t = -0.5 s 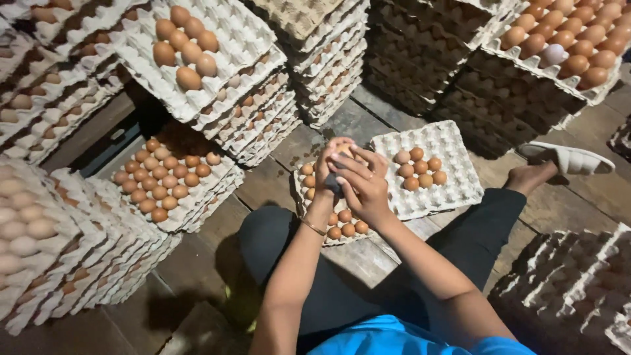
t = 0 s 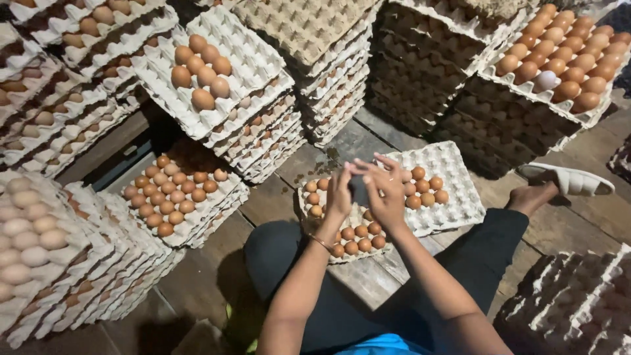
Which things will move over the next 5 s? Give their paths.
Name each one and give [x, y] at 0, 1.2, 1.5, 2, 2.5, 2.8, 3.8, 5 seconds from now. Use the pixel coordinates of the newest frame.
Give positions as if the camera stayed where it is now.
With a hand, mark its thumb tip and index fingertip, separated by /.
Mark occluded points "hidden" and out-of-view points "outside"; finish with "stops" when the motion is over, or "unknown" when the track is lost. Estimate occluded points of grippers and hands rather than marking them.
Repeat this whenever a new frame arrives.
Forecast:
brown egg: hidden hidden [349, 170] [356, 181] [363, 192] [357, 188] [344, 164] [348, 185]
dark gray scrubbing pad: [359, 189] [367, 171] [366, 181] [362, 187] [380, 185] [380, 181] [349, 191] [361, 195]
left hand: [352, 162]/[372, 175] [358, 166]/[358, 162] [355, 167]/[352, 163] [352, 168]/[350, 167] [363, 174]/[357, 174] [360, 170]/[363, 171] [334, 157]/[345, 149] [329, 168]/[367, 179]
right hand: [366, 172]/[355, 174] [371, 174]/[365, 155] [363, 182]/[358, 162] [356, 191]/[357, 169] [378, 181]/[373, 165] [380, 176]/[365, 164] [344, 194]/[345, 173] [362, 195]/[359, 173]

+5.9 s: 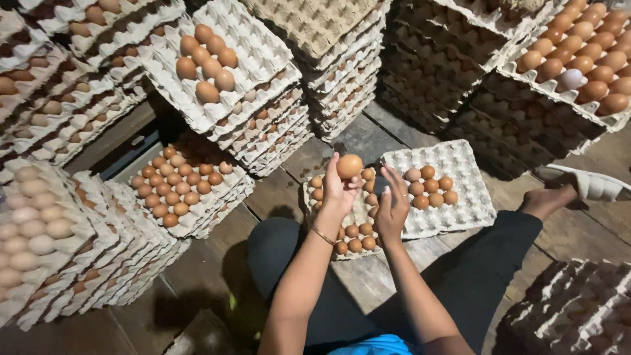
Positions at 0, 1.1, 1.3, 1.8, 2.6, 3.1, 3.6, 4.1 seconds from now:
brown egg: [349, 167] [403, 188] [430, 175] [445, 168] stops
dark gray scrubbing pad: [386, 195] [402, 212] [433, 193] [448, 174] [417, 176] [386, 187] [356, 197] [378, 203]
pale tan egg: hidden [344, 200] [344, 200] [344, 200] [344, 200] [342, 197] [343, 189] [365, 175]
left hand: [339, 154]/[350, 167] [389, 188]/[390, 162] [382, 184]/[379, 157] [362, 176]/[360, 151] [331, 163]/[322, 145] [315, 163]/[309, 145] [326, 169]/[320, 154] [367, 184]/[367, 170]
right hand: [390, 188]/[382, 169] [402, 190]/[400, 181] [423, 175]/[430, 179] [442, 175]/[446, 166] [419, 175]/[419, 165] [342, 209]/[336, 201] [345, 197]/[351, 185] [369, 191]/[382, 177]

